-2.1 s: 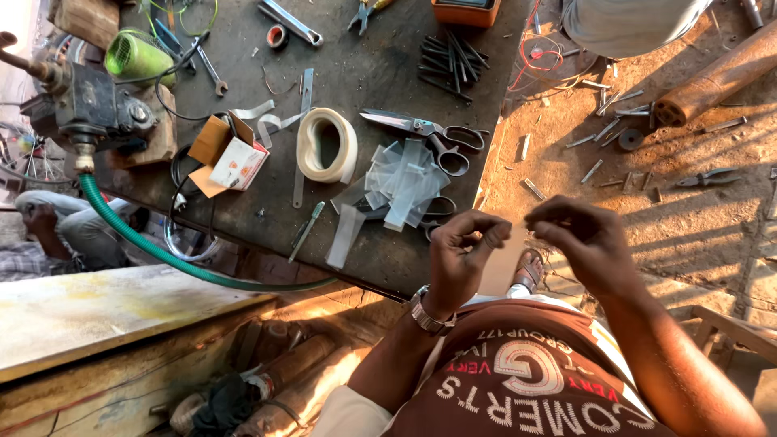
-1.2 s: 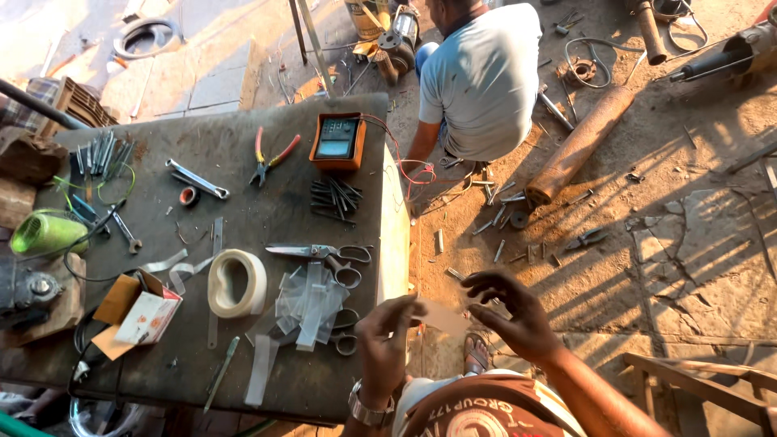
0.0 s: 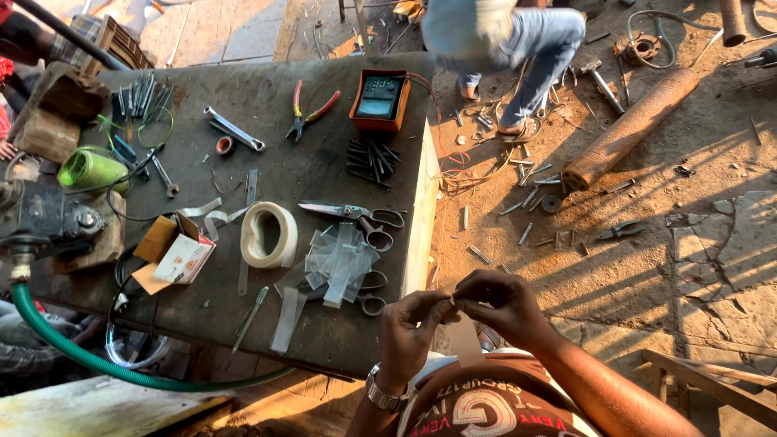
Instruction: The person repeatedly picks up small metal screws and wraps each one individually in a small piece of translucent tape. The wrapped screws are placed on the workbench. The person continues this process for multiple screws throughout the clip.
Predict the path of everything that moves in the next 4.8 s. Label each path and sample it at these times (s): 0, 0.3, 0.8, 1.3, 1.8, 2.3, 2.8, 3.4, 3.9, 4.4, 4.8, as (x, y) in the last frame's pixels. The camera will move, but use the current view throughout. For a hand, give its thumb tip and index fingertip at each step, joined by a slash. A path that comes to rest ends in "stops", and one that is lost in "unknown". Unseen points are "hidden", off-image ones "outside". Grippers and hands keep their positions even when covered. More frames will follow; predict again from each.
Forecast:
translucent plastic strip: (463, 336) (470, 334) (472, 339) (481, 338) (477, 340) (480, 346) (470, 353) (469, 347) (461, 344) (456, 348) (458, 352)
left hand: (449, 306)/(450, 297) (454, 302)/(455, 296) (457, 301)/(458, 298) (463, 307)/(465, 299) (458, 310)/(459, 304) (464, 320)/(461, 304) (455, 311)/(456, 303) (458, 313)/(458, 300) (451, 308)/(453, 301) (444, 312)/(446, 306) (438, 315)/(442, 312)
right hand: (460, 307)/(455, 299) (468, 304)/(467, 300) (471, 307)/(466, 298) (480, 308)/(476, 299) (480, 316)/(473, 301) (479, 311)/(475, 305) (472, 317)/(466, 305) (473, 305)/(473, 304) (466, 310)/(466, 307) (462, 313)/(461, 313) (461, 309)/(457, 311)

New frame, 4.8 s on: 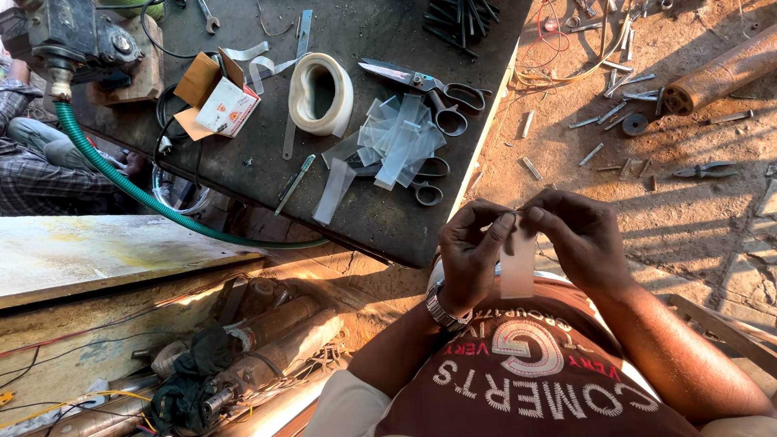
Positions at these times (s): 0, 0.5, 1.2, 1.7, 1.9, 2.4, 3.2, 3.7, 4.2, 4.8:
translucent plastic strip: (517, 260) (490, 255) (455, 254) (459, 251) (456, 255) (479, 253) (451, 253) (450, 225) (429, 151) hidden
translucent plastic strip: (333, 192) (333, 192) (333, 192) (333, 192) (333, 192) (333, 192) (333, 192) (333, 192) (349, 190) (338, 186)
left hand: (507, 218)/(511, 216) (489, 225)/(487, 224) (445, 216)/(449, 213) (447, 221)/(447, 215) (450, 221)/(445, 216) (397, 195)/(395, 200) (438, 236)/(434, 226) (345, 214)/(341, 213) (356, 227)/(344, 209) (341, 215)/(334, 214)
right hand: (533, 217)/(526, 218) (502, 228)/(502, 221) (481, 232)/(478, 214) (470, 224)/(470, 219) (462, 232)/(462, 225) (491, 223)/(494, 215) (452, 241)/(454, 233) (465, 195)/(462, 186) (453, 195)/(451, 183) (444, 215)/(441, 202)

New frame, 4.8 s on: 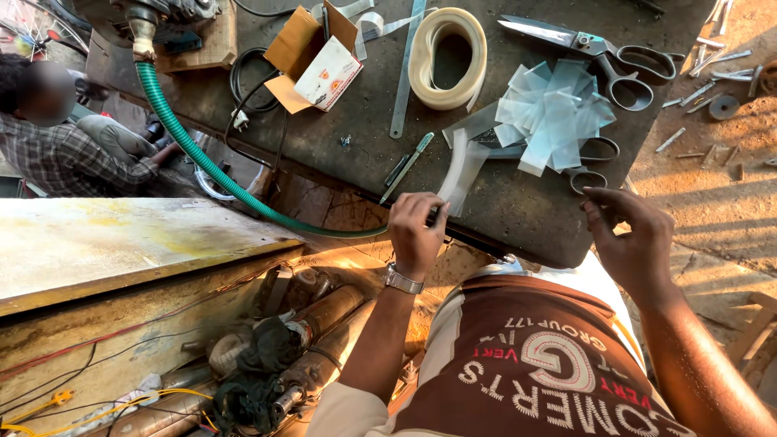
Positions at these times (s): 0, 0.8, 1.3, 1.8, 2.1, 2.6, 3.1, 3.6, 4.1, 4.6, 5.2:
translucent plastic strip: (455, 170) (550, 239) (546, 235) (644, 241) (674, 240) (700, 255) (719, 264) (701, 264) (720, 275) (736, 277) (740, 282)
left hand: (447, 204)/(440, 202) (522, 233)/(529, 218) (532, 197)/(531, 189) (642, 202)/(641, 201) (665, 201)/(661, 196) (698, 196)/(685, 190) (696, 193)/(695, 187) (707, 205)/(700, 201) (708, 216)/(701, 209) (706, 223)/(704, 214) (706, 216)/(707, 208)
right hand: (589, 206)/(587, 191) (548, 239)/(545, 230) (581, 233)/(570, 215) (642, 205)/(639, 190) (665, 201)/(665, 187) (692, 200)/(693, 187) (696, 205)/(698, 189) (690, 204)/(687, 203) (701, 217)/(695, 210) (712, 224)/(708, 218) (711, 216)/(708, 214)

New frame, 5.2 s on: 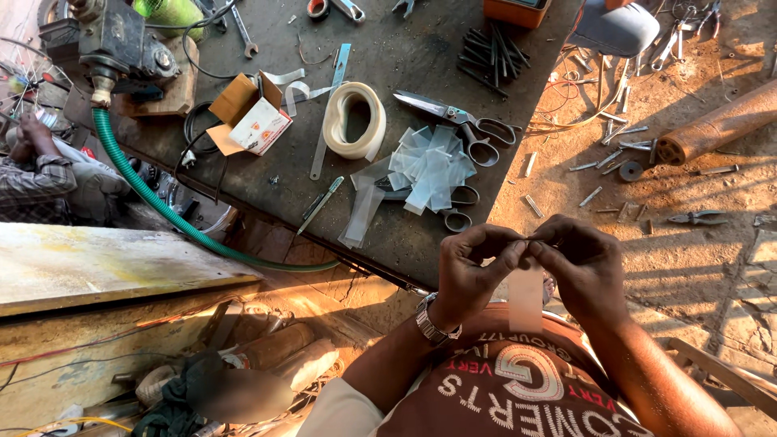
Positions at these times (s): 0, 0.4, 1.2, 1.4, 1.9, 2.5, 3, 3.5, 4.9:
right hand: (533, 248)/(533, 247) (534, 247)/(534, 244) (538, 252)/(536, 247) (545, 249)/(541, 250) (548, 243)/(545, 246) (540, 246)/(535, 247) (537, 251)/(533, 240) (548, 245)/(545, 243) (548, 240)/(534, 234)

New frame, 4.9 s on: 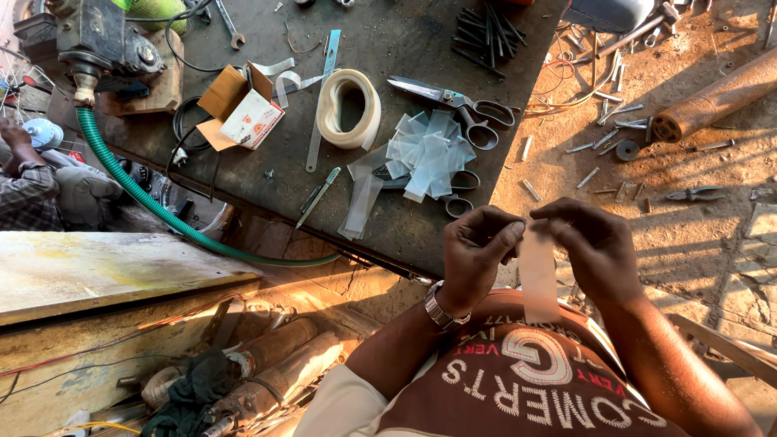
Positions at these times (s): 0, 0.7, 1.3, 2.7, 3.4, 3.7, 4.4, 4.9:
translucent plastic strip: (538, 274) (532, 263) (518, 241) (527, 252) (531, 209) (506, 219) (513, 264) (520, 282)
left hand: (517, 227)/(520, 227) (524, 229)/(520, 233) (527, 233)/(521, 237) (522, 239)/(519, 229) (492, 213)/(498, 208) (492, 213)/(491, 200) (516, 235)/(517, 226) (511, 237)/(513, 230)
right hand: (552, 221)/(537, 216) (541, 233)/(538, 226) (591, 191)/(599, 189) (531, 233)/(530, 225) (563, 223)/(566, 193) (528, 256)/(527, 202) (533, 236)/(530, 226) (528, 244)/(527, 233)

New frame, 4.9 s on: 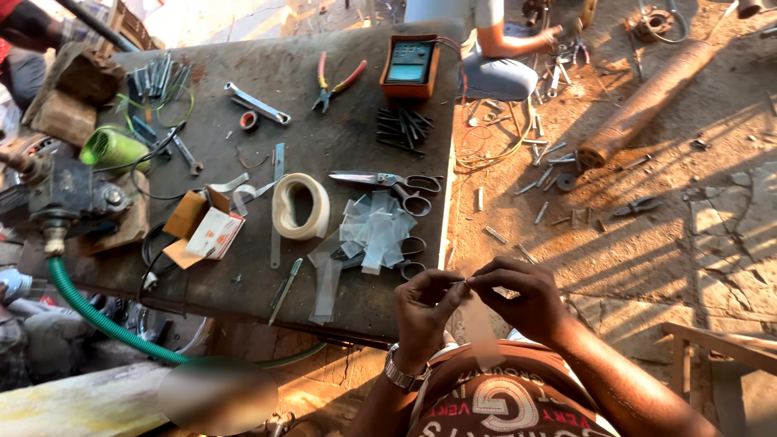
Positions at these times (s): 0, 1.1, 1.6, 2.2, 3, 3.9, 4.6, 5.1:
translucent plastic strip: (481, 328) (492, 325) (507, 316) (490, 310) (488, 319) (492, 304) (493, 295) (494, 294)
left hand: (462, 287)/(462, 280) (475, 289)/(476, 285) (477, 285)/(485, 274) (471, 280)/(473, 271) (465, 283)/(467, 288) (477, 282)/(472, 271) (476, 260)/(481, 260) (484, 271)/(473, 261)
right hand: (478, 290)/(473, 281) (492, 291)/(488, 285) (503, 277)/(501, 276) (492, 284)/(489, 272) (533, 241)/(522, 239) (499, 273)/(499, 271) (498, 253)/(498, 249) (497, 257)/(496, 251)

